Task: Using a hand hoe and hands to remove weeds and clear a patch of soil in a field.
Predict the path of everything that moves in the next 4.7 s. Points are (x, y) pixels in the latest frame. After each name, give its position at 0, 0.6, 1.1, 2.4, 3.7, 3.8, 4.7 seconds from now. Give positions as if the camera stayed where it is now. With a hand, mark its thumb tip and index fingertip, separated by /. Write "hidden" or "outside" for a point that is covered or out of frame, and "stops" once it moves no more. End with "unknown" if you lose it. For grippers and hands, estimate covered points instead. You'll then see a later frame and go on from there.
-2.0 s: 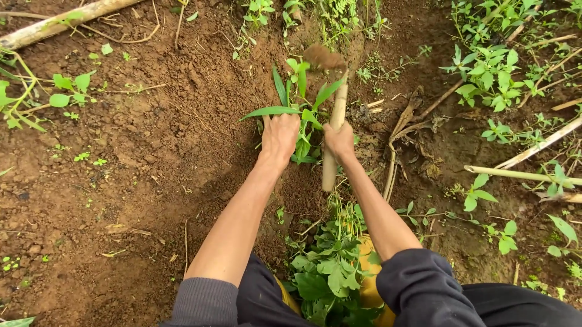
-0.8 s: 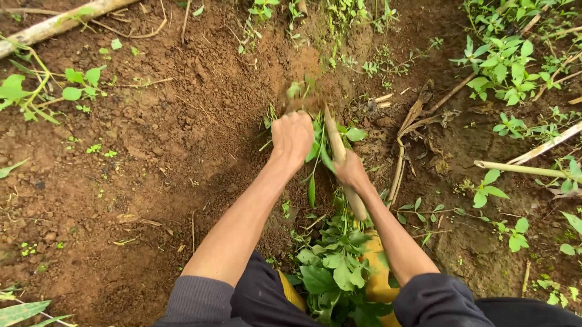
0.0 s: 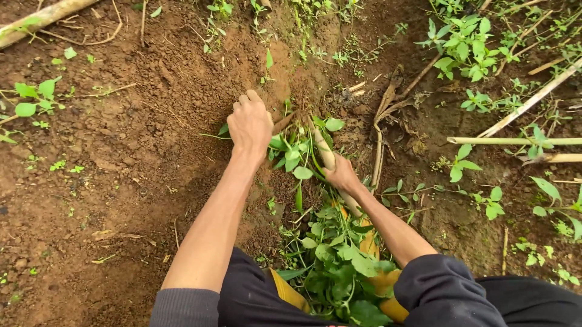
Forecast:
hand hoe with wooden handle: (323, 150) (305, 113) (316, 109) (296, 153) (261, 61) (254, 49) (283, 95)
broad-leaved weed: (220, 9) (220, 9) (220, 9) (220, 9) outside outside (205, 61)
left hand: (256, 110)/(252, 105) (243, 108)/(235, 120) (239, 114)/(240, 125) (255, 150)/(255, 163) (236, 19)/outside (219, 4)/outside (206, 78)/(209, 73)
right hand: (318, 171)/(324, 160) (295, 135)/(305, 134) (302, 131)/(309, 130) (287, 163)/(289, 171) (244, 68)/(256, 77) (247, 65)/(251, 73) (272, 110)/(277, 118)

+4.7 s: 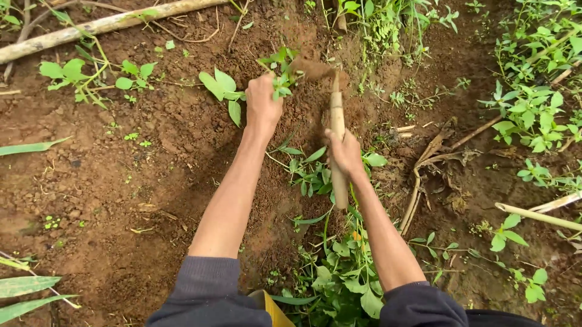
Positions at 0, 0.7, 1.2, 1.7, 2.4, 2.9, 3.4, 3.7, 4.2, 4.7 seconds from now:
hand hoe with wooden handle: (337, 118) (312, 113) (339, 90) (315, 118) (359, 124) (355, 145) (356, 124) (281, 103) (190, 76) (220, 107)
weed clump with long narrow leaves: (311, 174) (311, 174) (311, 174) (311, 174) (317, 196) (338, 214) (342, 220) hidden hidden hidden
broad-leaved weed: (277, 73) (264, 85) (289, 135) (283, 139) (313, 194) (342, 200) hidden hidden hidden hidden
sprawling weed with pale stems: (98, 75) (98, 75) (98, 75) (98, 75) (98, 75) (98, 75) (98, 75) (98, 75) (98, 75) (3, 77)
left hand: (273, 87)/(277, 84) (270, 106)/(265, 96) (298, 150)/(299, 145) (239, 72)/(244, 66) (295, 161)/(287, 140) (316, 212)/(320, 208) (254, 120)/(253, 114) (174, 86)/(149, 66) (103, 97)/(111, 94) (56, 94)/(34, 76)
right hand: (324, 130)/(326, 138) (300, 128)/(311, 132) (325, 104)/(327, 110) (310, 139)/(312, 134) (348, 145)/(349, 140) (354, 169)/(354, 160) (344, 148)/(349, 142) (268, 126)/(272, 118) (199, 103)/(205, 98) (223, 139)/(231, 134)

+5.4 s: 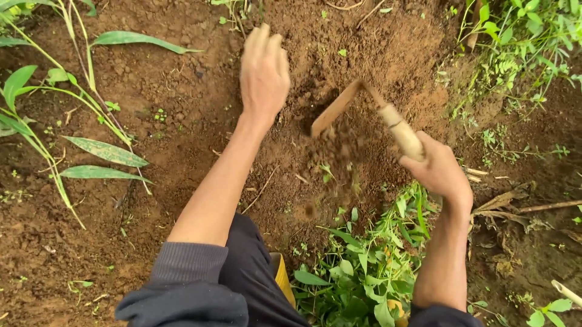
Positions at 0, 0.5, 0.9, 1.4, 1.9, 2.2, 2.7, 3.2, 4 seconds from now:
hand hoe with wooden handle: (400, 132) (382, 70) (421, 107) (376, 104) (380, 111) (393, 128) (401, 107) (361, 96) (328, 74)
sprawling weed with pale stems: (235, 9) (235, 9) (235, 9) (235, 9) (235, 9) (235, 9) (235, 9) (235, 9) (219, 13)
left hand: (278, 47)/(279, 32) (355, 105)/(343, 98) (332, 79)/(325, 72) (334, 73)/(337, 74) (334, 81)/(328, 64) (333, 78)/(327, 68) (322, 77)/(321, 66) (272, 52)/(269, 37) (235, 20)/(228, 19)
right hand: (402, 158)/(398, 147) (371, 96)/(377, 85) (405, 130)/(405, 120) (358, 127)/(367, 117) (361, 132)/(366, 122) (378, 150)/(383, 138) (380, 127)/(383, 120) (349, 120)/(357, 117) (312, 95)/(320, 95)

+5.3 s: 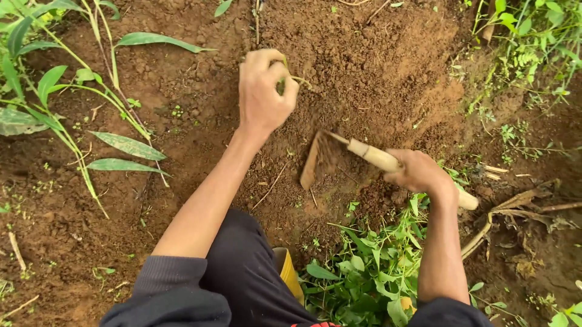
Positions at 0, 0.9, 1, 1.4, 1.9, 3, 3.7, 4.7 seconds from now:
hand hoe with wooden handle: (375, 156) (417, 156) (425, 156) (448, 118) (361, 134) (438, 104) (483, 96) (534, 79)
long pale wooden stick: hidden hidden hidden hidden hidden outside outside (426, 222)
sprawling weed with pale stems: (284, 80) (363, 197) (363, 197) (363, 197) hidden hidden hidden hidden
left hand: (285, 76)/(287, 81) (370, 148)/(363, 152) (368, 142)/(361, 146) (365, 159)/(374, 131) (357, 225)/(359, 215) (385, 139)/(391, 110) (407, 6)/outside (465, 180)/(461, 172)
right hand: (388, 177)/(382, 168) (415, 177)/(417, 173) (419, 176)/(422, 171) (434, 120)/(426, 135) (359, 148)/(358, 151) (437, 96)/(419, 112) (476, 98)/(463, 106) (523, 81)/(507, 94)

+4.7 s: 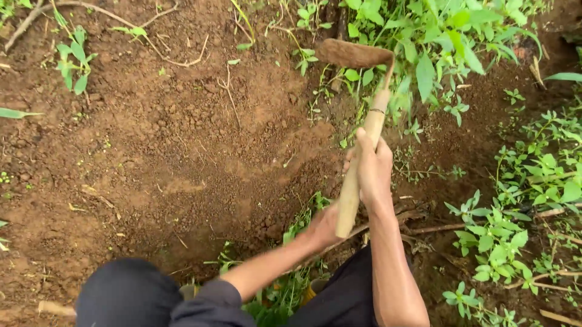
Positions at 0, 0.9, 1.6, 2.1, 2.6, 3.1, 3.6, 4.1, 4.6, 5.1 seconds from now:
hand hoe with wooden handle: (373, 127) (320, 92) (292, 80) (312, 101) (316, 152) (191, 22) (221, 56) (270, 144) (328, 135) (397, 125)
long pale wooden stick: (296, 266) (251, 275) stops
thin forked branch: (38, 11) (38, 11) (38, 11) (38, 11) (38, 11) (38, 11) outside (91, 79) (173, 109) (295, 227)
thin grassy weed sprig: (244, 25) (216, 30) (194, 71) (247, 201) (203, 220) stops
left hand: (351, 212)/(350, 203) (239, 27)/(243, 27) (252, 76)/(259, 73) (275, 177)/(275, 174) (254, 138)/(257, 138) (184, 106)/(199, 115) (162, 91)/(179, 97) (117, 88)/(90, 75) (199, 141)/(199, 121) (302, 236)/(314, 213)
right hand: (361, 130)/(355, 139) (314, 98)/(304, 107) (281, 89)/(285, 101) (305, 112)/(299, 123) (308, 152)/(308, 164) (181, 33)/(196, 53) (211, 68)/(225, 80) (260, 155)/(271, 161) (322, 140)/(322, 150) (393, 123)/(382, 130)

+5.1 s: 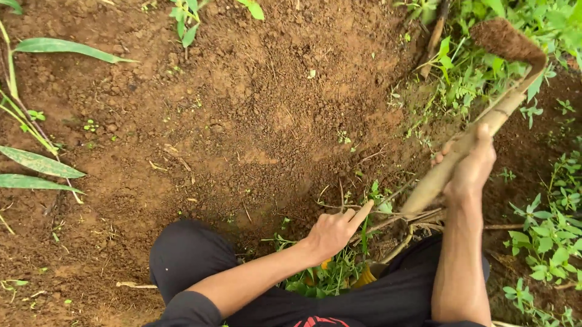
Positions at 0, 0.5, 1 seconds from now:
hand hoe with wooden handle: (486, 127) (547, 162) (371, 176)
thin forked branch: (387, 211) (455, 242) (455, 242)
left hand: (351, 219)/(370, 199) (384, 253)/(389, 225) (337, 178)/(326, 192)
right hand: (483, 125)/(465, 129) (532, 153)/(523, 152) (365, 174)/(358, 190)

